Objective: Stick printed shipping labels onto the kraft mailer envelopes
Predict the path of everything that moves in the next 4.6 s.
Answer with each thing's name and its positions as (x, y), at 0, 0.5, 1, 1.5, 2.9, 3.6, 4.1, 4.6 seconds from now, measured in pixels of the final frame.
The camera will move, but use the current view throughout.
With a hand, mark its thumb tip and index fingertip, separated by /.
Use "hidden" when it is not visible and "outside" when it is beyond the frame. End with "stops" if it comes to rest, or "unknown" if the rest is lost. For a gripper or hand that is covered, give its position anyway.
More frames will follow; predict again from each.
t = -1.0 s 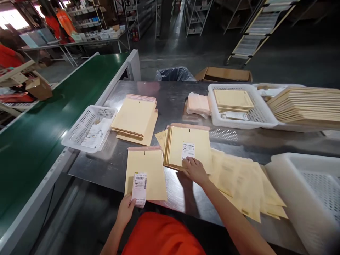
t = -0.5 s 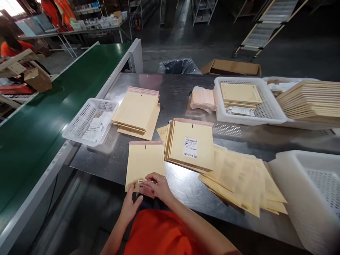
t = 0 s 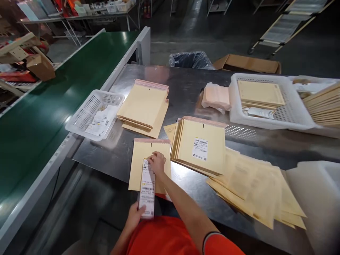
strip of printed shipping labels: (147, 195) (139, 182) (115, 185) (143, 183) (138, 195) (108, 189) (146, 181) (152, 194)
kraft mailer envelope: (151, 165) (151, 165) (151, 165) (204, 143) (202, 145) (202, 145) hidden hidden
kraft mailer envelope: hidden hidden hidden (151, 167) (151, 167) (152, 166) (204, 143) (207, 145)
white shipping label: (148, 171) (150, 172) (148, 168) (200, 147) (201, 148) (201, 148) hidden hidden
white shipping label: hidden hidden hidden hidden (149, 169) (151, 172) (203, 147) (207, 148)
left hand: (147, 203)/(147, 207) (135, 185)/(138, 185) (116, 191)/(119, 188) (141, 188)/(141, 184) (136, 193)/(137, 193) (110, 192)/(111, 194) (145, 188)/(147, 185) (151, 195)/(150, 185)
right hand: (150, 158)/(149, 160) (148, 168)/(148, 157) (150, 183)/(143, 177) (203, 160)/(196, 156) (143, 176)/(143, 165) (155, 190)/(148, 180) (199, 161)/(192, 155) (155, 180)/(153, 180)

